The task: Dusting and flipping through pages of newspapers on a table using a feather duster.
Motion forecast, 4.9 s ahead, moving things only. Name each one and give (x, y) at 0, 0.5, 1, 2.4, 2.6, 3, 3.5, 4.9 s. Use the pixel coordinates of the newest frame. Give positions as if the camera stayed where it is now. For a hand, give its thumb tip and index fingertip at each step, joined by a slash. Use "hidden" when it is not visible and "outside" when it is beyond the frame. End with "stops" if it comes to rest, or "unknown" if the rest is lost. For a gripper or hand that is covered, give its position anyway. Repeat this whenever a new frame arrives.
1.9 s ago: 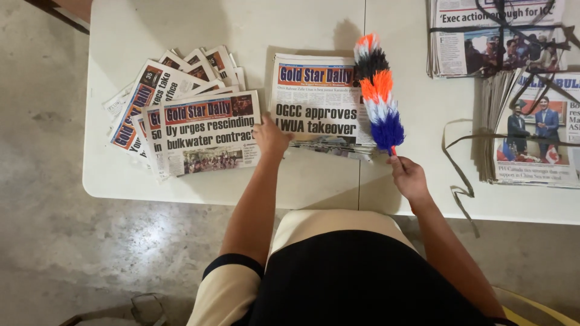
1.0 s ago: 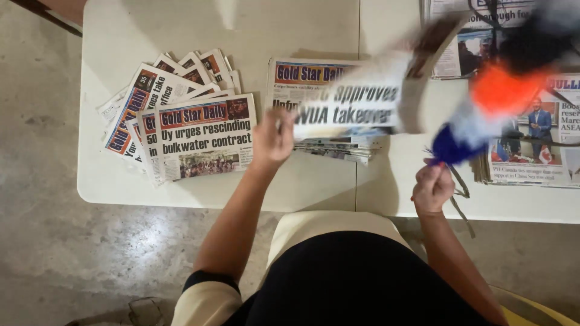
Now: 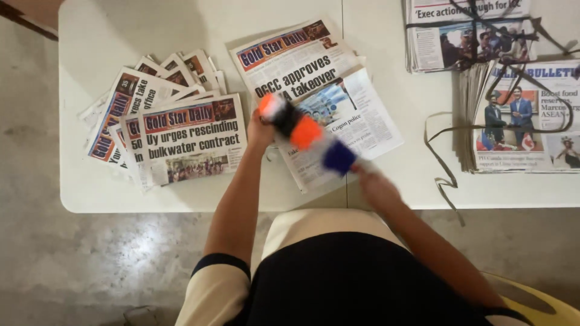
multicolored feather duster: (314, 139) (420, 96) (384, 108) (381, 106) (404, 107) (420, 106) (302, 57) (335, 43)
Gold Star Daily newspaper headlined 'OGCC approves LWUA takeover': (314, 98) (316, 99) (312, 101) (307, 101) (309, 105) (281, 119) (289, 117) (312, 110)
left hand: (273, 119)/(264, 108) (271, 114)/(259, 105) (343, 172)/(341, 162) (338, 153)/(338, 153) (294, 133)/(298, 124) (199, 151)/(202, 151) (253, 97)/(248, 75) (329, 141)/(318, 130)
right hand: (366, 182)/(362, 165) (403, 147)/(406, 145) (365, 167)/(373, 160) (354, 158)/(358, 159) (373, 156)/(372, 157) (392, 158)/(393, 160) (314, 138)/(319, 133) (330, 122)/(332, 125)

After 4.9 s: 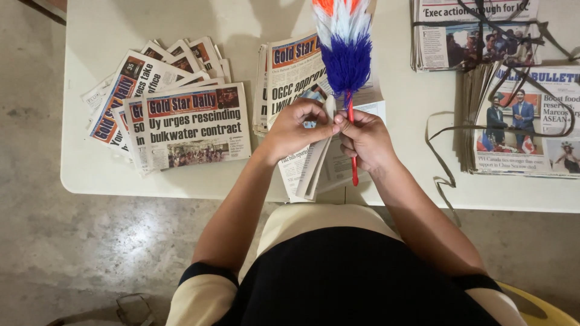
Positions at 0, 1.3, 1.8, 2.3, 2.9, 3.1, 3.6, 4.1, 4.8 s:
multicolored feather duster: (344, 38) (344, 38) (347, 41) (350, 41) (398, 47) (419, 64) (429, 84) (423, 92) (423, 98)
Gold Star Daily newspaper headlined 'OGCC approves LWUA takeover': (319, 105) (319, 106) (319, 105) (320, 105) (320, 107) (314, 112) (285, 124) (283, 125) (298, 129)
left hand: (335, 133)/(325, 123) (331, 135)/(324, 125) (332, 130)/(323, 126) (335, 134)/(323, 121) (288, 124)/(291, 115) (268, 136)/(276, 123) (217, 148)/(215, 136) (210, 158)/(205, 146) (242, 162)/(245, 158)
right hand: (337, 115)/(338, 118) (336, 117)/(336, 119) (334, 119)/(336, 122) (337, 121)/(339, 124) (369, 127)/(373, 120) (386, 134)/(389, 129) (393, 144)/(398, 143) (390, 146)/(396, 147) (390, 151)/(394, 152)

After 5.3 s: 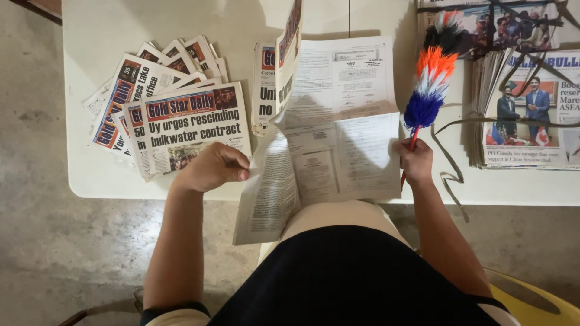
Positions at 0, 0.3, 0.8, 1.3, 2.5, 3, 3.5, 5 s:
multicolored feather duster: (430, 86) (431, 87) (429, 73) (426, 55) (364, 77) (408, 73) (402, 86) (395, 97)
Gold Star Daily newspaper headlined 'OGCC approves LWUA takeover': (299, 127) (305, 124) (317, 108) (313, 102) (278, 105) (279, 100) (270, 102) (261, 92)
left hand: (247, 177)/(252, 173) (260, 168)/(264, 166) (277, 71)/(274, 70) (332, 128)/(332, 134) (171, 158)/(171, 161) (175, 152)/(169, 153) (347, 181)/(347, 171) (360, 173)/(365, 166)
right hand: (397, 144)/(402, 145) (396, 145)/(402, 145) (384, 128)/(389, 128) (391, 108)/(393, 118) (384, 137)/(381, 130) (404, 129)/(408, 141) (392, 145)/(396, 144) (376, 151)/(380, 156)

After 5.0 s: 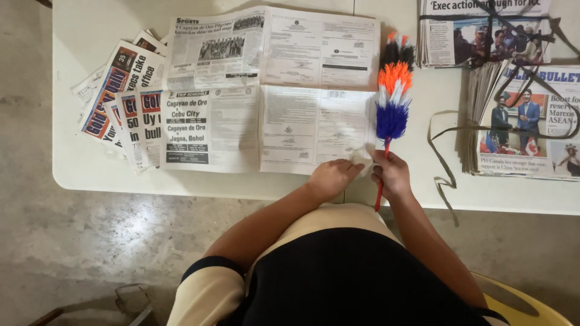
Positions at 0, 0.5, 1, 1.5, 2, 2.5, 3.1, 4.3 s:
multicolored feather duster: (393, 100) (393, 99) (384, 89) (383, 90) (386, 90) (385, 90) (378, 90) (376, 89)
left hand: (356, 172)/(360, 166) (368, 183)/(368, 157) (363, 178)/(360, 153) (364, 176)/(358, 155) (363, 173)/(358, 156) (365, 172)/(357, 156) (365, 169)/(349, 165) (361, 172)/(354, 163)
right hand: (372, 151)/(375, 156) (374, 153)/(373, 159) (367, 162)/(369, 160) (367, 162)/(369, 163) (368, 162)/(369, 162) (366, 163)/(368, 158) (362, 163)/(366, 161) (363, 157)/(362, 162)

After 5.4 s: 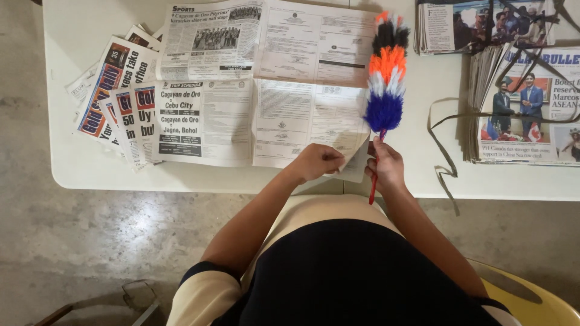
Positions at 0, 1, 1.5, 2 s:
multicolored feather duster: (386, 91) (387, 81) (395, 82) (399, 88)
left hand: (341, 163)/(343, 159) (345, 167)/(340, 157) (340, 157)/(339, 157) (289, 125)/(291, 124)
right hand: (378, 136)/(369, 145) (366, 132)/(366, 139) (364, 135)/(369, 137) (370, 138)/(372, 140)

